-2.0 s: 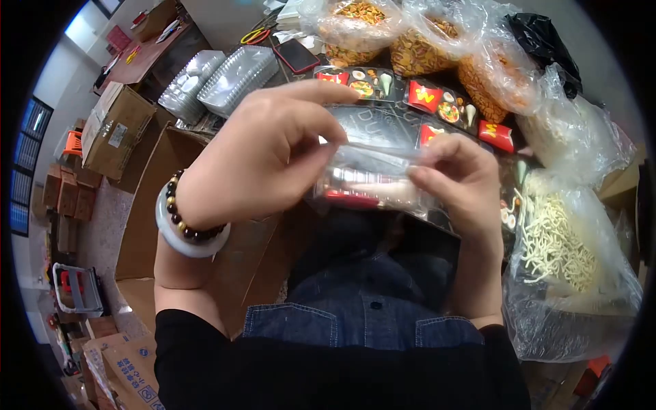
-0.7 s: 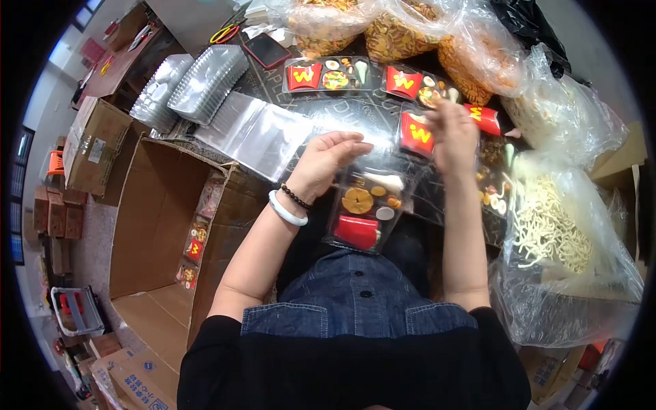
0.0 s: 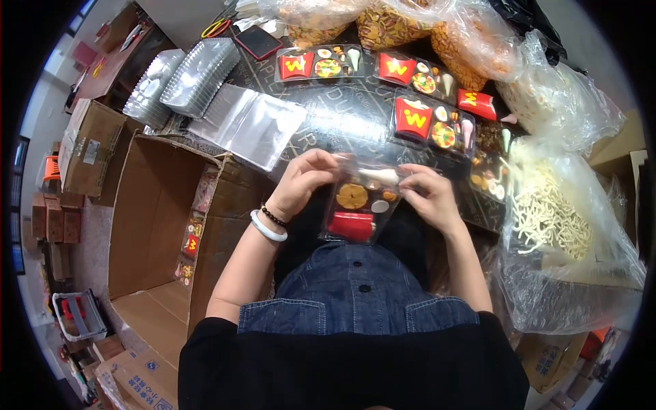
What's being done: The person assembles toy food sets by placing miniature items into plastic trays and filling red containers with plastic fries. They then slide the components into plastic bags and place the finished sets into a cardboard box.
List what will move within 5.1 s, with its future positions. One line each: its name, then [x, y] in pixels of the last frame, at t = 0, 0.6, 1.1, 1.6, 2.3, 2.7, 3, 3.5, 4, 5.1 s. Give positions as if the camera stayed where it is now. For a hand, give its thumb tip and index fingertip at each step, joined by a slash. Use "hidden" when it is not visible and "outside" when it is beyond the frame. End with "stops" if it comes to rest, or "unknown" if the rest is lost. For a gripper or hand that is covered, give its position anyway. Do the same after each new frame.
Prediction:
bagged toy food set: [361, 203] [359, 194] [357, 204] [352, 220] stops
toy food tray with pink cone: [436, 125] [438, 131] [411, 140] [409, 139] stops
clear plastic lid: hidden hidden hidden hidden [201, 64] [207, 69] [212, 68] [211, 59] [405, 135] [400, 134]
left hand: [332, 175]/[340, 168] [389, 253]/[397, 227] [323, 193]/[304, 174] [311, 194]/[298, 177] [200, 81]/[190, 87] [198, 76]/[192, 81] [199, 77]/[193, 81] [180, 54]/[188, 40] [401, 110]/[403, 97] [283, 152]/[277, 136]
right hand: [406, 190]/[403, 185] [438, 157]/[456, 114] [409, 171]/[424, 116] [471, 151]/[475, 137] [435, 137]/[437, 124] [471, 169]/[476, 158] [480, 193]/[486, 179] [499, 305]/[504, 305] [425, 189]/[431, 120] [387, 163]/[396, 116]

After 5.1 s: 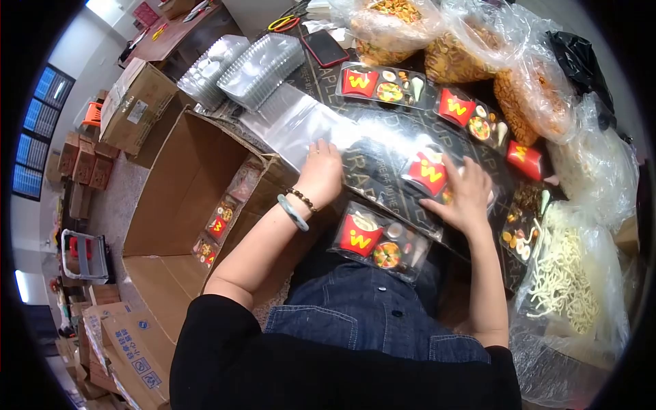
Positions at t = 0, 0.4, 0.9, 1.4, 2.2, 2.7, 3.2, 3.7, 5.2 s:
toy food tray with pink cone: [449, 181] [447, 180] [446, 179] [413, 179] [396, 182] [362, 169] [347, 149] [350, 161] [401, 216]
clear plastic lid: [447, 177] [446, 177] [445, 176] [413, 175] [396, 178] [362, 165] [347, 146] [350, 159] [401, 216]
clear plastic bag: [308, 129] [309, 131] [305, 132] [310, 133] [313, 136] [315, 134] [324, 134] [349, 158] [404, 206]
left hand: [330, 167]/[328, 149] [325, 149]/[315, 150] [320, 154]/[331, 138] [300, 135]/[306, 118] [302, 132]/[313, 121] [304, 140]/[311, 118] [323, 167]/[342, 139] [383, 207]/[415, 173] [389, 153]/[401, 151]
right hand: [428, 202]/[447, 158] [427, 203]/[447, 158] [426, 202]/[446, 157] [404, 204]/[415, 151] [386, 210]/[392, 153] [359, 192]/[356, 138] [333, 168]/[354, 122] [405, 181]/[402, 172] [551, 163]/[542, 157]

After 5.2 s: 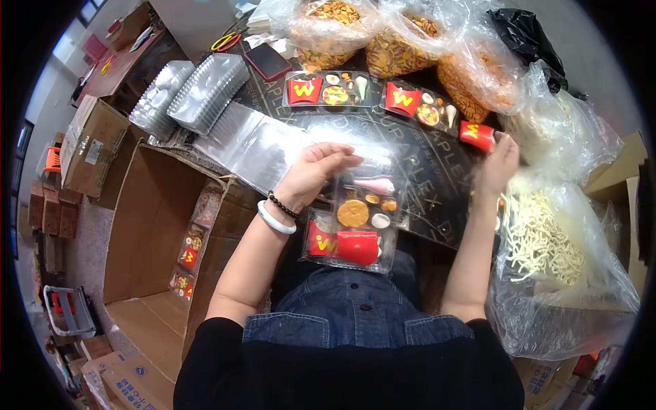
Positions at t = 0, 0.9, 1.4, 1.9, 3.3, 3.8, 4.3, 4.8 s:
toy food tray with pink cone: [365, 213] [380, 224] [363, 249] stops
toy food tray with cream cone: [421, 108] [421, 108] [413, 135] [376, 176] [381, 175] [371, 176] stops
clear plastic lid: [365, 213] [375, 223] [360, 247] stops
clear plastic lid: hidden hidden [199, 88] [210, 80] [385, 170] [371, 172] stops
clear plastic bag: [365, 203] [375, 223] [360, 247] stops
left hand: [342, 154]/[353, 151] [356, 244]/[357, 229] [318, 182]/[313, 170] [209, 93]/[202, 99] [356, 143]/[356, 121] [330, 161]/[325, 143] [279, 176]/[275, 175] [278, 175]/[285, 153]
right hand: [504, 134]/[494, 130] [427, 161]/[437, 142] [408, 165]/[419, 112] [391, 224]/[402, 160] [397, 213]/[390, 147] [359, 203]/[356, 151] [357, 200]/[361, 149] [357, 200]/[362, 148]

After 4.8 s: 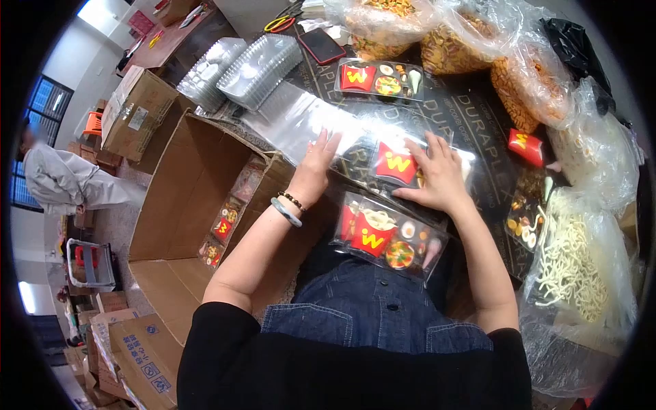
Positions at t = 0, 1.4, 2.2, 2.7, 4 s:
toy food tray with cream cone: [417, 170] [370, 152] [380, 228] [395, 216] [402, 215]
clear plastic lid: [417, 167] [369, 150] [380, 229] [395, 216] [402, 215]
clear plastic bag: [308, 126] [361, 147] [386, 212] [396, 208] [403, 206]
left hand: [323, 157]/[332, 136] [330, 170]/[356, 132] [344, 138]/[355, 129] [386, 139]/[394, 138] [387, 145]/[396, 143]
right hand: [399, 192]/[410, 141] [406, 165]/[411, 158] [457, 173]/[461, 161] [399, 146]/[396, 134] [481, 149]/[483, 144]

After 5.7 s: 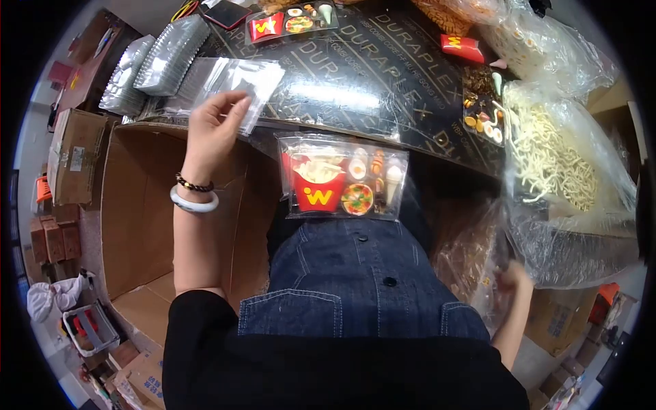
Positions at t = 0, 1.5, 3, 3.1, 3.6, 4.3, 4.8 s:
toy food tray with green cone: [292, 22] hidden [349, 86] stops
clear plastic lid: [172, 49] [172, 40] [348, 82] stops
left hand: [248, 102]/[247, 95] [169, 59]/[166, 63] [309, 69]/[301, 57] [307, 71]/[301, 59] [249, 120]/[251, 107] [247, 113]/[259, 85] [251, 115]/[255, 89]

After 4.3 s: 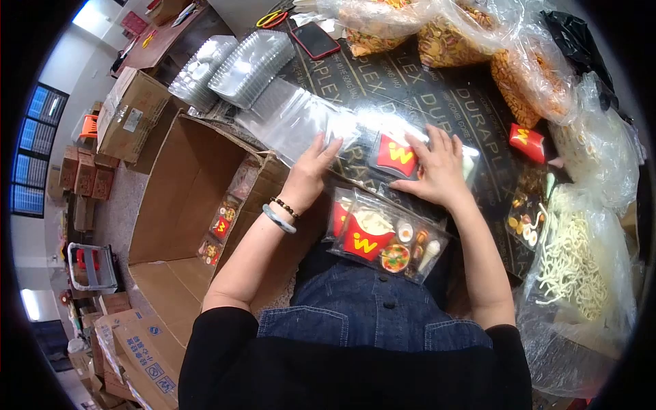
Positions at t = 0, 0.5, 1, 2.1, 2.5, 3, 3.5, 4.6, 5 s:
toy food tray with green cone: [417, 161] [417, 162] [407, 160] [367, 149] [382, 155] [387, 161] [397, 227] [411, 210] [402, 226]
clear plastic lid: [417, 158] [417, 159] [407, 157] [367, 146] [382, 153] [387, 158] [397, 227] [411, 210] [402, 226]
clear plastic bag: [303, 124] [307, 127] [313, 131] [319, 127] [372, 150] [387, 161] [401, 212] [413, 203] [403, 224]
left hand: [317, 162]/[335, 140] [319, 161]/[329, 139] [307, 140]/[311, 113] [316, 176]/[347, 137] [345, 175]/[371, 136] [415, 228]/[466, 194] [396, 127]/[399, 128] [392, 138]/[402, 134] [374, 173]/[375, 162]

